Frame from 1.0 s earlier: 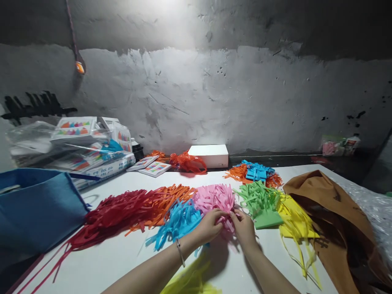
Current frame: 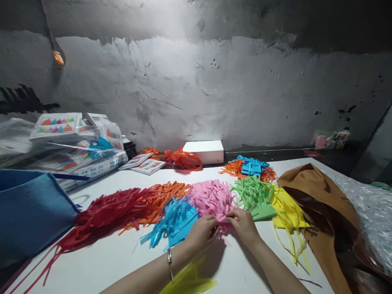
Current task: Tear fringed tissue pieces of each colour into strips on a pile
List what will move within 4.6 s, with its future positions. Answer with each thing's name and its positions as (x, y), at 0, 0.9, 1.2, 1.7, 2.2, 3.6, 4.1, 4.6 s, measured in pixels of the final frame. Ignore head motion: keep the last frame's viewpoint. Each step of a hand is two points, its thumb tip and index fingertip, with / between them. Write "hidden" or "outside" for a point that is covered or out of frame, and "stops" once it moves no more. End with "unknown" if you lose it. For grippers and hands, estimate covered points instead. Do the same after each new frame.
stack of pink fringed tissue: (213, 203) (213, 202) (213, 203) (213, 203) (213, 203) (215, 202) (204, 188) (217, 194)
pink fringed tissue piece: hidden hidden hidden hidden hidden hidden (281, 192) (302, 235)
left hand: (221, 227)/(220, 232) (222, 220)/(223, 222) (222, 218)/(223, 220) (221, 219)/(222, 221) (222, 221)/(222, 223) (231, 210)/(228, 215) (186, 165)/(187, 167) (223, 190)/(221, 187)
right hand: (223, 214)/(225, 215) (220, 215)/(222, 215) (220, 216)/(223, 217) (224, 213)/(226, 214) (222, 217)/(226, 222) (240, 198)/(238, 198) (309, 179)/(305, 179) (313, 212)/(309, 208)

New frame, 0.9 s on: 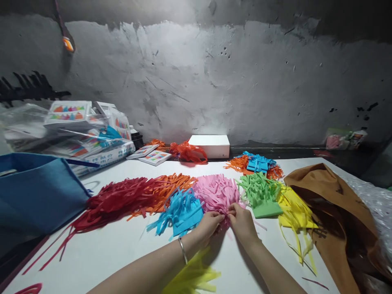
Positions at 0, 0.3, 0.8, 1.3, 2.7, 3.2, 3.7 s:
stack of pink fringed tissue: (217, 196) (218, 197) (218, 197) (218, 197) (220, 196) (209, 182) (222, 189)
pink fringed tissue piece: hidden hidden hidden hidden hidden (290, 190) (314, 236)
left hand: (226, 214)/(227, 216) (226, 212)/(226, 214) (226, 213)/(226, 215) (226, 215)/(226, 217) (236, 205)/(233, 209) (193, 157)/(194, 160) (228, 185)/(227, 181)
right hand: (224, 209)/(226, 210) (224, 210)/(227, 211) (229, 207)/(231, 208) (226, 212)/(230, 216) (246, 194)/(244, 193) (321, 179)/(316, 179) (329, 214)/(323, 209)

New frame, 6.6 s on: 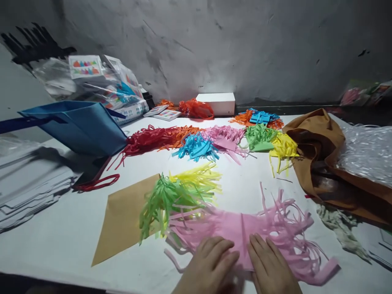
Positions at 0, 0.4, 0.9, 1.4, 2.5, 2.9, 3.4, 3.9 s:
pink fringed tissue piece: (243, 239) (242, 240) (241, 241) (244, 231) (238, 234) (235, 230) (231, 233) (238, 239)
left hand: (227, 271)/(235, 257) (227, 263)/(238, 264) (223, 258)/(232, 260) (224, 221)/(221, 232) (221, 239)/(225, 244) (215, 230)/(214, 236) (229, 233)/(227, 240) (223, 241)/(221, 243)
right hand: (261, 263)/(247, 246) (249, 270)/(246, 256) (264, 259)/(250, 251) (265, 224)/(262, 219) (263, 244)/(250, 241) (256, 219)/(253, 230) (242, 234)/(236, 244) (258, 239)/(254, 246)

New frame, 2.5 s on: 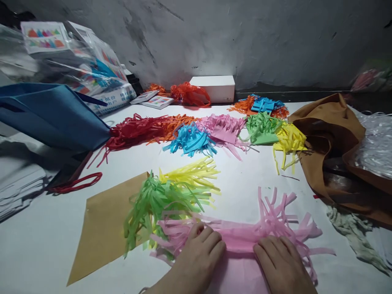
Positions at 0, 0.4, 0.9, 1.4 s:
pink fringed tissue piece: (239, 242) (235, 236) (230, 243) (239, 246)
left hand: (219, 247)/(223, 252) (213, 235)/(212, 243) (229, 244)/(226, 250) (221, 248)/(219, 252)
right hand: (268, 256)/(252, 249) (260, 225)/(256, 238) (244, 246)/(236, 256) (262, 250)/(257, 254)

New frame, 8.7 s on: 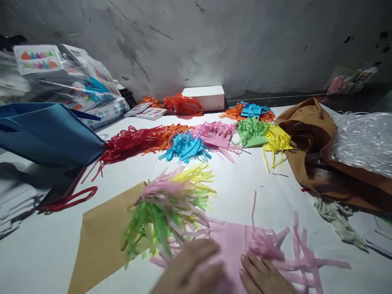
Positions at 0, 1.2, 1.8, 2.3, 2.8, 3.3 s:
pink fringed tissue piece: (233, 252) (243, 250) (239, 249) (237, 255) (238, 252) (231, 255)
left hand: (200, 263)/(215, 253) (215, 255)/(226, 257) (215, 244)/(220, 250) (229, 259)/(231, 267) (216, 243)/(220, 251) (225, 251)/(227, 263)
right hand: (247, 284)/(236, 272) (266, 250)/(257, 246) (256, 259)/(244, 258) (257, 263)/(242, 262) (255, 240)/(250, 242) (243, 256)/(238, 265)

